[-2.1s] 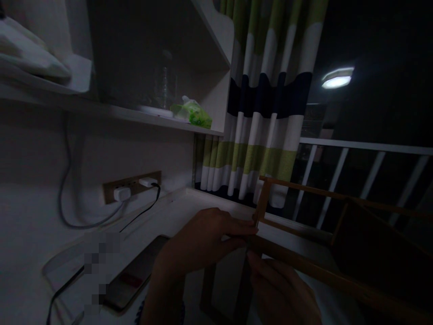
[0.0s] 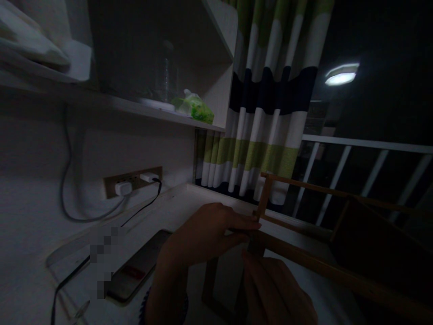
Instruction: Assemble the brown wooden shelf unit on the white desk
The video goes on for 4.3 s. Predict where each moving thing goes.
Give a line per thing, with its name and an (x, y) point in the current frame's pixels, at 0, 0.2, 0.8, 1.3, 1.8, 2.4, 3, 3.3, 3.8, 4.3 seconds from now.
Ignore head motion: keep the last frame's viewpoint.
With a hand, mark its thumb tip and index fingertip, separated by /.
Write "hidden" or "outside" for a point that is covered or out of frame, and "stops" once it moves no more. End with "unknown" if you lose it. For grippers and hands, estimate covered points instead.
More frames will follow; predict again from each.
small metal hex key: (243, 262) (240, 266) (248, 242) (232, 242) hidden hidden hidden hidden (229, 253) (231, 249)
left hand: (248, 240)/(265, 227) (247, 240)/(264, 226) (245, 244)/(261, 227) (244, 229)/(263, 230) (236, 210)/(257, 227) (239, 216)/(255, 228) (239, 219)/(258, 227) (240, 223)/(259, 226) (235, 216)/(257, 227) (230, 205)/(257, 228)
right hand: (256, 275)/(243, 256) (251, 278)/(238, 254) (251, 262)/(237, 248) (249, 260)/(237, 252) (249, 242)/(240, 222) (254, 241)/(244, 223) unknown

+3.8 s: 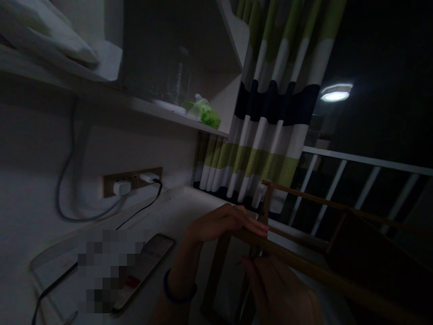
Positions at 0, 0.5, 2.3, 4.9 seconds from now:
small metal hex key: (240, 262) (242, 258) (256, 260) hidden
left hand: (248, 224)/(269, 236) (246, 213)/(269, 238) (256, 235)/(270, 237) (252, 224)/(271, 237)
right hand: (253, 263)/(254, 278) (254, 261)/(258, 275) (255, 267)/(264, 284) unknown

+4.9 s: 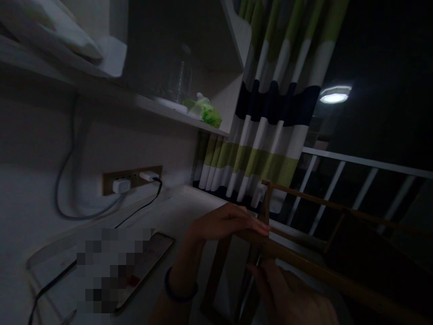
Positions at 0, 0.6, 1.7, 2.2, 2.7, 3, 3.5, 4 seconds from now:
small metal hex key: hidden (242, 254) hidden hidden (260, 257) (263, 251) (261, 252) hidden
left hand: (254, 223)/(272, 236) (250, 217)/(271, 237) (249, 222)/(266, 238) (249, 218)/(271, 237) (249, 216)/(271, 238) (250, 215)/(271, 236) (251, 216)/(270, 237) (231, 193)/(265, 239)

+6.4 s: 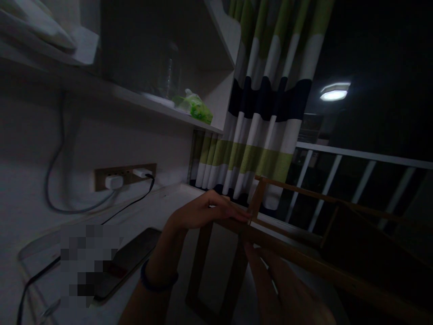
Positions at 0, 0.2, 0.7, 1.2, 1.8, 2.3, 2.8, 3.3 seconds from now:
left hand: (236, 214)/(248, 222) (237, 212)/(248, 222) (237, 211)/(248, 221) (226, 204)/(246, 223) (224, 204)/(245, 225) (226, 204)/(247, 223) (227, 203)/(239, 220) (226, 209)/(238, 222)
right hand: (267, 276)/(245, 247) (262, 278)/(240, 255) (247, 261)/(236, 257) (218, 258)/(226, 246) (221, 255)/(220, 249) (219, 238)/(219, 213) (219, 225)/(224, 200) (219, 218)/(228, 190)

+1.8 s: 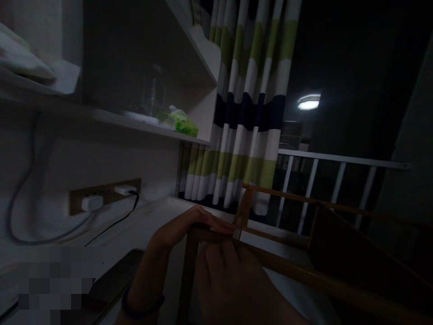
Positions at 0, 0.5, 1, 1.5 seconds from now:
right hand: (206, 269)/(206, 263) (203, 252)/(203, 227) (203, 240)/(207, 214) (205, 232)/(212, 203)

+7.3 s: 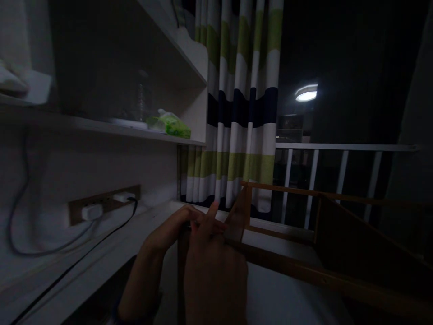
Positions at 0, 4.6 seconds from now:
left hand: (199, 219)/(213, 234) (138, 322)/outside

